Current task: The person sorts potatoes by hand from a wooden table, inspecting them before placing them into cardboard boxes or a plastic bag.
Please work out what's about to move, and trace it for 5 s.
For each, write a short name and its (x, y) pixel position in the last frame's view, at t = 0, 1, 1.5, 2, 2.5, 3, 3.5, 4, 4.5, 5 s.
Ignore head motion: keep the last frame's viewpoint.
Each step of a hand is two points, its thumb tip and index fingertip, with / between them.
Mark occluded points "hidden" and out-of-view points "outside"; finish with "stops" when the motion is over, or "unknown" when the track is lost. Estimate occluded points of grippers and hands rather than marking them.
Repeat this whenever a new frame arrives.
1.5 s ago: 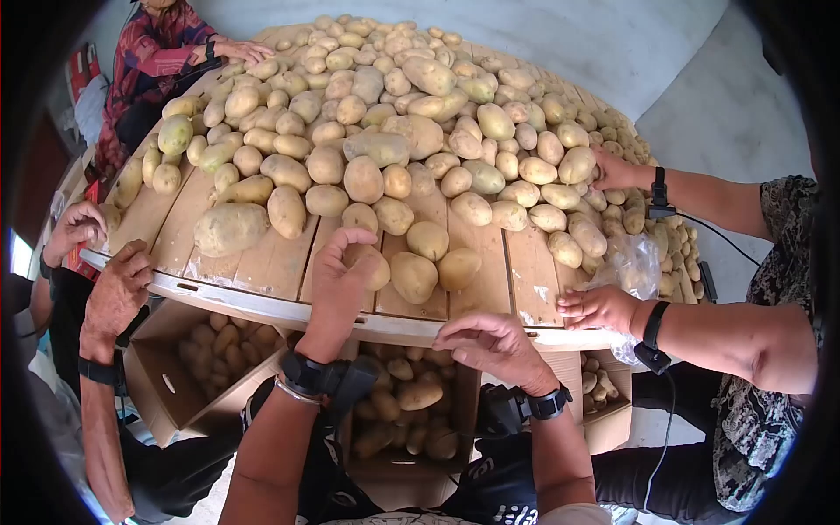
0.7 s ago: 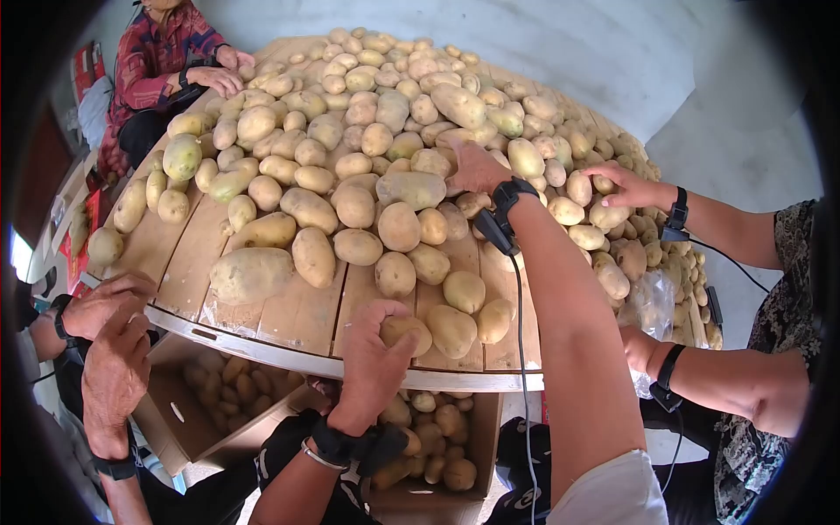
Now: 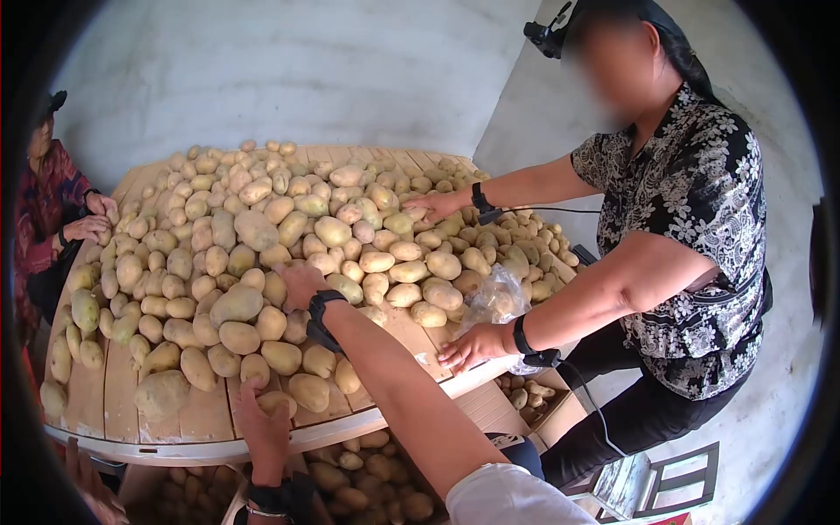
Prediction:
large green-tinged potato: (280, 283) (375, 354) (370, 353) (369, 351) (365, 345) stops
left hand: (286, 409)/(264, 380) (369, 430)/(364, 398) (365, 428)/(356, 399) (370, 421)/(360, 392) (335, 405)/(334, 374) (301, 414)/(288, 387) (293, 421)/(287, 389) (285, 409)/(271, 377) (289, 395)/(260, 370) (284, 409)/(266, 375)
right hand: (290, 310)/(281, 271) (379, 383)/(399, 337) (366, 376)/(396, 337) (370, 369)/(399, 329) (369, 369)/(395, 329) (357, 352)/(389, 336) (361, 360)/(393, 337) (360, 364)/(390, 333) stops

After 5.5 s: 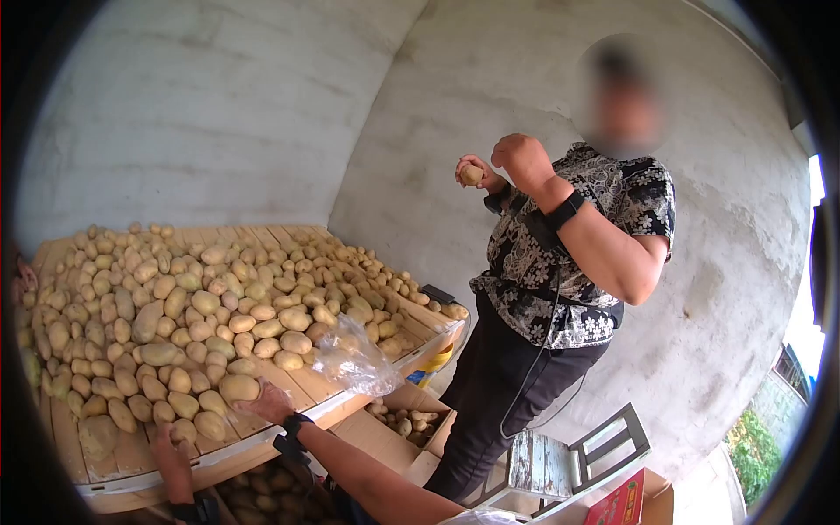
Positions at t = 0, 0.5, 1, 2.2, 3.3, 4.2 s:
left hand: (181, 447)/(168, 427) (191, 451)/(173, 429) (195, 452)/(176, 429) (193, 448)/(174, 422) (230, 459)/(215, 420) (227, 455)/(223, 445)

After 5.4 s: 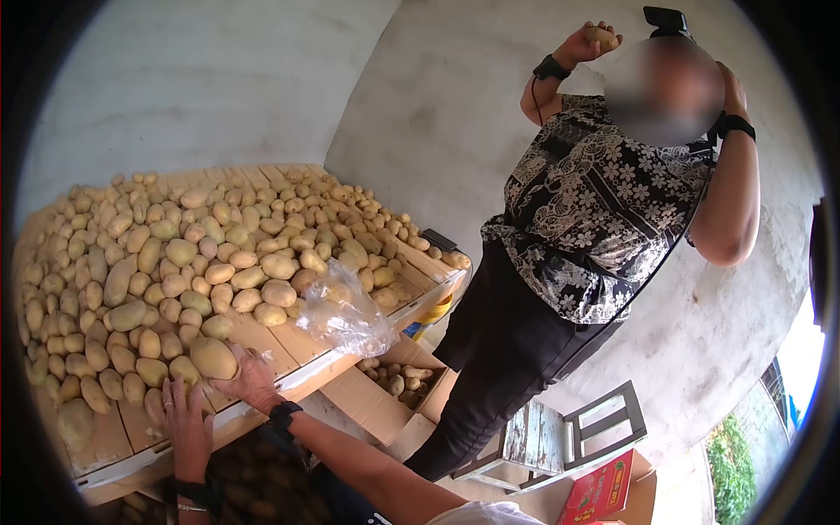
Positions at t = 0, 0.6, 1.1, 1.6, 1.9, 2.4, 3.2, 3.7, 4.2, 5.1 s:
large green-tinged potato: (214, 358) (215, 354) (214, 357) (214, 357) (214, 357) (214, 357) (215, 355) (183, 392) (169, 396) (170, 396)
small oval yellow potato: hidden hidden hidden (242, 357) (278, 339) hidden hidden hidden hidden hidden
left hand: (209, 424)/(195, 388) (209, 406)/(201, 386) (197, 403)/(192, 384) (169, 406)/(162, 389) (172, 413)/(165, 390) (171, 415)/(163, 388) (173, 405)/(160, 381) (188, 415)/(168, 382) (167, 428)/(160, 383) (166, 414)/(144, 378)
right hand: (215, 382)/(226, 344) (211, 374)/(223, 344) (231, 343)/(228, 345) (241, 371)/(232, 350) (286, 316)/(267, 328) (226, 406)/(220, 397) (217, 375)/(224, 343) (198, 418)/(190, 369) (206, 392)/(186, 376) (200, 417)/(184, 370)

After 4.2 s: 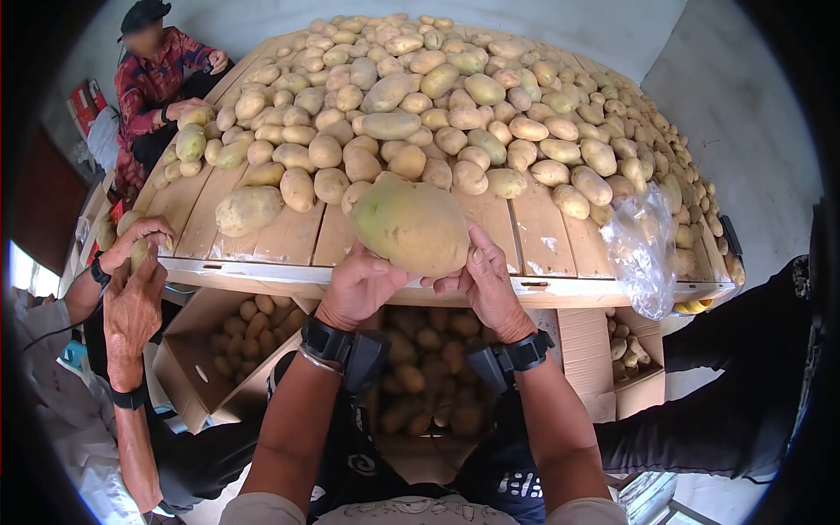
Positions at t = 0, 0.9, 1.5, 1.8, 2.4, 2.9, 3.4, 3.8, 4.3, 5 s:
large green-tinged potato: (411, 227) (413, 227) (434, 252) (436, 247) (445, 240) (430, 237) (421, 242) (422, 240) (419, 237) (443, 253)
left hand: (383, 264)/(407, 206) (395, 248)/(385, 191) (450, 294)/(422, 213) (448, 290)/(428, 204) (458, 291)/(421, 198) (442, 269)/(407, 208) (411, 250)/(406, 223) (402, 247)/(410, 227) (402, 263)/(416, 215) (408, 271)/(423, 216)
right hand: (477, 249)/(449, 215) (441, 272)/(454, 206) (468, 262)/(450, 222) (463, 274)/(455, 211) (449, 277)/(478, 202) (451, 263)/(464, 212) (443, 277)/(456, 222) (453, 267)/(462, 217) (512, 228)/(455, 242) (464, 273)/(456, 234)

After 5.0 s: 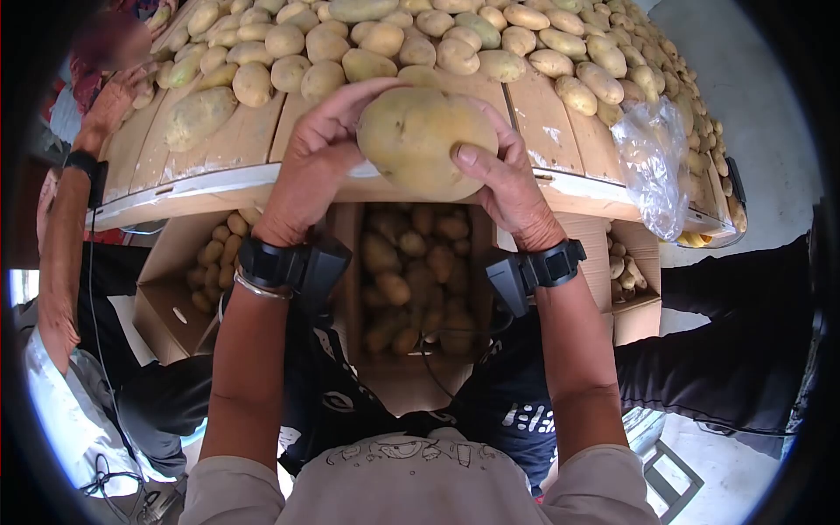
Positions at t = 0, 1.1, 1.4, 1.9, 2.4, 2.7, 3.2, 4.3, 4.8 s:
large green-tinged potato: (427, 142) (415, 322) stops
oval tan potato: (336, 86) (336, 86) (336, 86) (336, 86) (333, 76) (356, 90) (350, 368) hidden hidden
plump yellow potato: hidden (399, 115) (399, 115) (399, 115) (398, 121) (425, 176) (623, 285) hidden hidden
left hand: (378, 146)/(398, 76) (288, 86)/(291, 84) (267, 91)/(270, 85) (270, 100)/(289, 94) (358, 130)/(350, 86) (382, 130)/(369, 92) (319, 311)/(336, 304) (266, 420)/(462, 345) (459, 509)/(531, 471)
right hand: (454, 145)/(442, 104) (406, 179)/(408, 192) (509, 79)/(503, 74) (393, 97)/(414, 67) (396, 140)/(402, 97) (426, 183)/(416, 139) (644, 285)/(631, 249) (546, 291)/(549, 238) (471, 290)/(465, 273)

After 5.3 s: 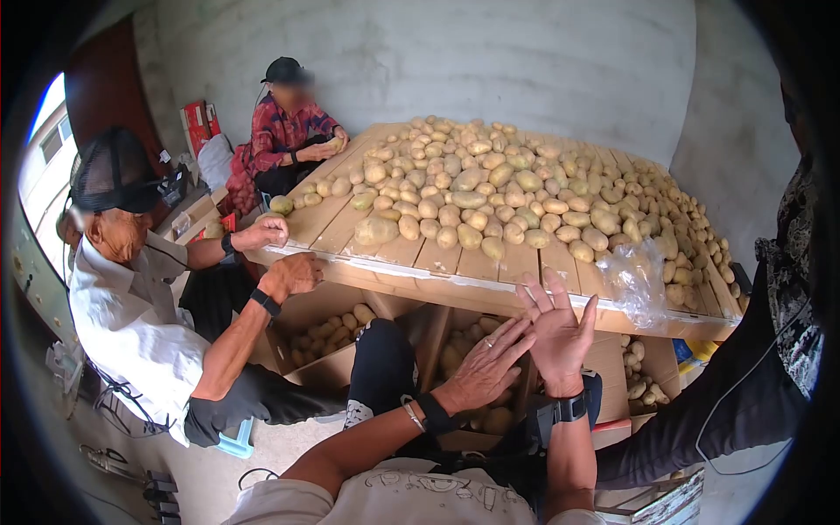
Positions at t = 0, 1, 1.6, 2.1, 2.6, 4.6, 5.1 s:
left hand: (524, 375)/(533, 335) (472, 408)/(473, 405) (482, 429)/(483, 425) (478, 438)/(481, 434) (470, 436)/(476, 431) unknown
right hand: (600, 299)/(549, 272) (544, 319)/(535, 314) (543, 319)/(535, 315) (550, 323)/(542, 315) (551, 321)/(544, 315) unknown

